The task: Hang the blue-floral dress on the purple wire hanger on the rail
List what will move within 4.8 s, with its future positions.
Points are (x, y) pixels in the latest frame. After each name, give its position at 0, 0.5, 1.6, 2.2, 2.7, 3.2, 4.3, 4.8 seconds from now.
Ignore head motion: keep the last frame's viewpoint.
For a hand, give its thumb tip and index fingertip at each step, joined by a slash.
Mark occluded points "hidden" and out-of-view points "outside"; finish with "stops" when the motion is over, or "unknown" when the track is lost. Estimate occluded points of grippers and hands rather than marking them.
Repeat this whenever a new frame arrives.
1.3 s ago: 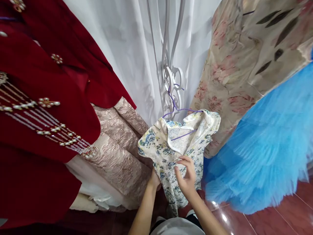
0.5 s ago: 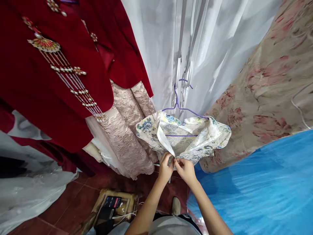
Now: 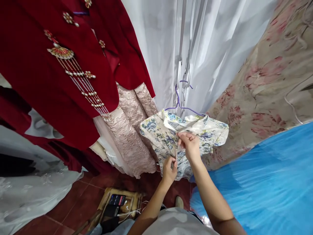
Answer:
blue-floral white dress: (182, 140) (175, 141) (186, 139) (196, 188) (195, 162) (169, 134) (160, 187) (171, 153)
left hand: (175, 161)/(176, 163) (167, 135)/(169, 127) (148, 151)/(151, 150) (194, 179)/(193, 176) (171, 168)/(166, 173) (126, 120)/(132, 118) unknown
right hand: (178, 134)/(176, 137) (178, 123)/(175, 127) (182, 151)/(182, 152) (189, 180)/(190, 181) (219, 117)/(222, 122) (190, 117)/(192, 119) outside/(141, 191) (167, 214)/(158, 191)

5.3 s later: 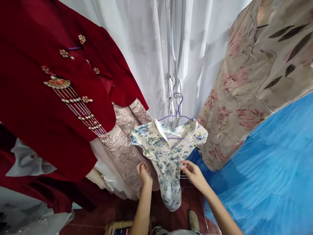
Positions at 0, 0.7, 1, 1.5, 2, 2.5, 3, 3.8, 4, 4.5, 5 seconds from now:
blue-floral white dress: (169, 153) (178, 143) (180, 143) (183, 144) (184, 149) (174, 141) (180, 183) (197, 169) (194, 166) (187, 161) (168, 143)
right hand: (180, 165)/(178, 163) (175, 144)/(176, 147) (176, 154)/(177, 160) (181, 121)/(182, 129) (182, 124)/(182, 129) (172, 154)/(174, 160) (180, 166)/(182, 174) (203, 127)/(200, 128) (199, 128)/(198, 130) (198, 129)/(197, 131) (188, 124)/(191, 126)

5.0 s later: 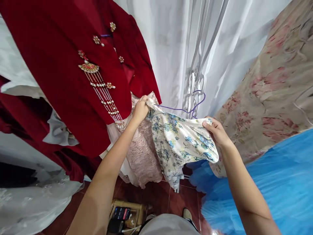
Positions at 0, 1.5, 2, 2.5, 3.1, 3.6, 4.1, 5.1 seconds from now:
blue-floral white dress: (179, 140) (184, 158) (181, 145) (190, 140) (192, 143) (200, 150) (197, 150) (186, 181)
purple wire hanger: (187, 112) hidden (193, 116) stops
right hand: (203, 124)/(206, 127) (212, 193)/(203, 191) (191, 166)/(188, 165) (184, 141)/(186, 144) (192, 161)/(196, 170) (198, 123)/(196, 131) (193, 129)/(194, 136) (189, 154)/(183, 168)

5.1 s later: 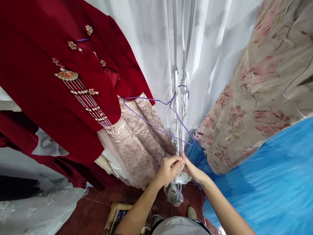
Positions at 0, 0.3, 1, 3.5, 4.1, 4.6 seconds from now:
blue-floral white dress: (177, 184) (175, 178) (170, 162) (176, 144) (180, 142) (183, 144)
left hand: (181, 163)/(184, 166) (187, 169)/(191, 162) (146, 155)/(145, 153) unknown

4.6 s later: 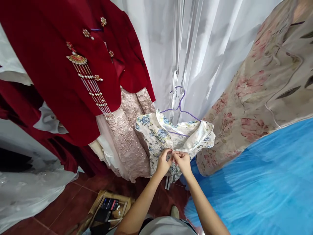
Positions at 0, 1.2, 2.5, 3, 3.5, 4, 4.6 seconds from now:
blue-floral white dress: (174, 140) (168, 146) (174, 143) (168, 180) (189, 173) (168, 145) (167, 142)
left hand: (171, 155)/(172, 152) (168, 125)/(172, 121) (138, 126)/(138, 131) (178, 157)/(178, 159) (166, 170)/(158, 173) (135, 138)/(137, 131) (149, 111)/(151, 103)
right hand: (173, 152)/(171, 156) (175, 121)/(175, 126) (173, 150)/(175, 155) (175, 163)/(173, 170) unknown

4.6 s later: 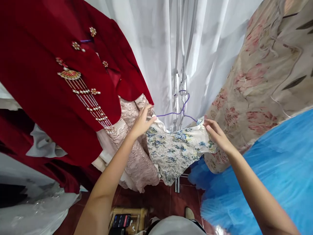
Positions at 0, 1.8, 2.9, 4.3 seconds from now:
right hand: (206, 127)/(204, 125) (181, 164)/(181, 162) (180, 137)/(180, 145) (176, 155)/(179, 162)

